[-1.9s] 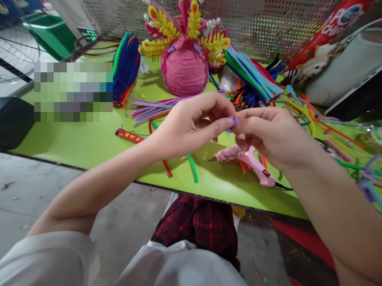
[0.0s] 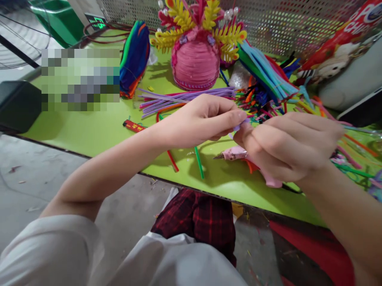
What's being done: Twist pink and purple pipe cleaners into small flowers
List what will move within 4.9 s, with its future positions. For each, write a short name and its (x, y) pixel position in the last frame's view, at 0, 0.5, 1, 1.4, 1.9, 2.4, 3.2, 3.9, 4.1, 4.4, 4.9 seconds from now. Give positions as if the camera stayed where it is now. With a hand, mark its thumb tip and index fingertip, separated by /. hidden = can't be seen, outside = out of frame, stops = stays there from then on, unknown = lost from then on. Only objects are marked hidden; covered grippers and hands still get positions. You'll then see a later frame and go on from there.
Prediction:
purple pipe cleaner flower: (241, 125) (242, 122) (245, 109) (241, 129) (241, 118) (244, 113) (247, 115) (247, 111) (247, 114) (245, 117) (244, 107)
left hand: (267, 108)/(237, 135) (258, 120)/(235, 129) (247, 118)/(235, 122) (241, 128)/(249, 127) (252, 131)/(237, 119) (246, 120)/(237, 128) (246, 119)/(234, 131) (256, 112)/(234, 129) (266, 113)/(232, 131) (251, 109)/(232, 128) (249, 114)/(238, 120)
right hand: (233, 136)/(240, 141) (235, 121)/(247, 125) (244, 116)/(249, 118) (233, 127)/(242, 133) (239, 120)/(243, 131) (239, 125)/(243, 124) (245, 123)/(245, 123) (250, 119)/(249, 122) (254, 127)/(243, 128) (249, 134)/(242, 136) (238, 115)/(244, 120)

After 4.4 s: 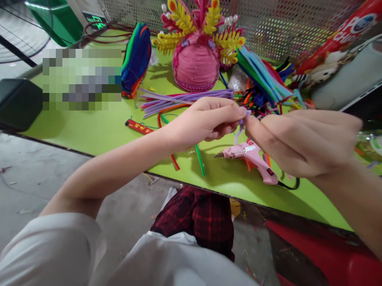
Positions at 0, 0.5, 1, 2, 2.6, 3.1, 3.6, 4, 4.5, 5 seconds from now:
purple pipe cleaner flower: (245, 118) (244, 109) (251, 102) (248, 113) (244, 104) (239, 108) (243, 112) (240, 118) (248, 114) (244, 120)
left hand: (250, 110)/(233, 128) (249, 115)/(238, 121) (251, 93)/(237, 101) (244, 121)/(239, 123) (246, 103)/(230, 121) (240, 109)/(225, 123) (245, 110)/(228, 127) (241, 110)/(224, 126) (260, 124)/(250, 127) (254, 128)/(242, 123)
right hand: (248, 134)/(242, 135) (239, 116)/(244, 121) (240, 111)/(248, 112) (240, 121)/(249, 127) (232, 114)/(241, 111) (233, 117)/(237, 118) (244, 128)/(234, 128) (244, 135)/(245, 147) (247, 117)/(248, 119) (249, 124)/(246, 129)

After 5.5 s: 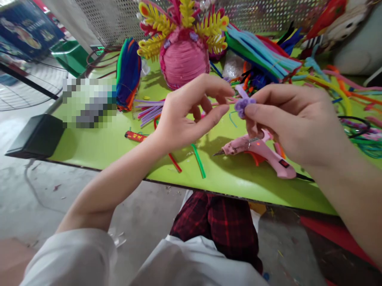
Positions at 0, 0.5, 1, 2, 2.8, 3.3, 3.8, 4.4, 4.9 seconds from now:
purple pipe cleaner flower: (244, 104) (235, 118) (238, 112) (241, 110) (234, 115) (241, 111) (233, 116) (232, 116) (234, 112)
left hand: (231, 108)/(231, 99) (222, 122)/(230, 118) (236, 120)/(232, 124) (235, 111)/(229, 121) (242, 114)/(230, 116) (238, 111)/(230, 122) (233, 112)/(231, 112) (235, 116)/(226, 125) (237, 102)/(221, 119)
right hand: (232, 108)/(243, 121) (228, 115)/(235, 125) (233, 128)/(236, 127) (229, 131)/(235, 125) (233, 112)/(234, 118) (241, 101)/(243, 112) unknown

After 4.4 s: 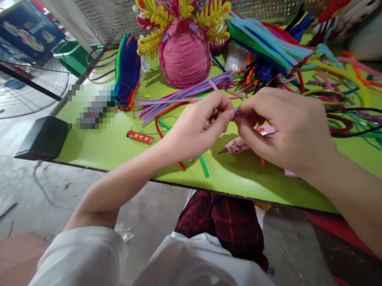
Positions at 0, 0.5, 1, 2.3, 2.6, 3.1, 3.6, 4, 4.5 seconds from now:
purple pipe cleaner flower: (236, 113) (239, 108) (234, 99) (236, 96) (236, 105) (239, 103) (239, 104) (238, 100) (235, 89)
left hand: (240, 112)/(230, 122) (242, 98)/(225, 116) (238, 93)/(223, 106) (244, 94)/(224, 110) (244, 111)/(233, 110) (239, 111)/(233, 114) (239, 113)/(230, 115) (240, 107)/(226, 112) (244, 93)/(226, 109)
right hand: (239, 119)/(241, 125) (235, 116)/(232, 119) (245, 98)/(242, 110) (239, 102)/(238, 104) (237, 110)/(239, 114) (240, 110)/(244, 111) (240, 106)/(240, 114) (242, 101)/(241, 110) (244, 96)/(240, 101)

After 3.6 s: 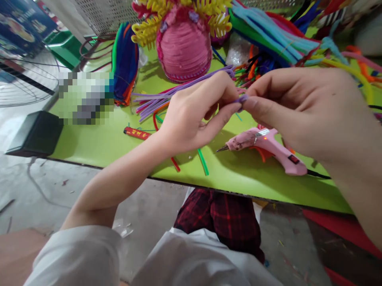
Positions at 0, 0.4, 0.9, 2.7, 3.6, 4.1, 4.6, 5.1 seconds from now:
purple pipe cleaner flower: (242, 99) (242, 95) (238, 83) (242, 108) (243, 94) (237, 82) (241, 106) (239, 92)
left hand: (242, 109)/(233, 110) (244, 103)/(228, 108) (248, 87)/(228, 105) (257, 110)/(233, 109) (248, 96)/(232, 98) (231, 88)/(226, 90) (247, 110)/(243, 105) (245, 89)/(228, 94)
right hand: (244, 101)/(244, 110) (245, 96)/(244, 105) (248, 91)/(244, 96) unknown

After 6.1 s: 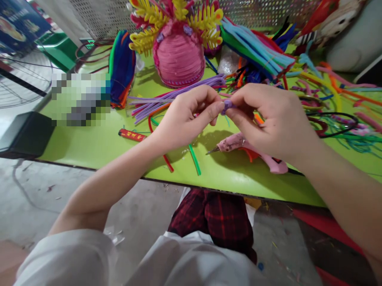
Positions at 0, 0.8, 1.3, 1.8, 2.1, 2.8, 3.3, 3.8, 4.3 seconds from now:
purple pipe cleaner flower: (227, 106) (224, 112) (226, 116) (227, 110) (225, 111) (219, 109) (222, 103) stops
left hand: (237, 104)/(219, 114) (226, 103)/(218, 113) (229, 109)/(216, 128) (233, 108)/(224, 115) (221, 111)/(215, 117) (217, 113)/(207, 121) (225, 112)/(222, 109) (230, 101)/(220, 109) (234, 104)/(219, 110)
right hand: (229, 112)/(233, 120) (221, 117)/(220, 120) (230, 118)/(236, 126) (222, 116)/(228, 112) (218, 124)/(227, 119) (219, 121)/(218, 124) (228, 111)/(228, 113) (220, 104)/(225, 107) (229, 98)/(228, 111)

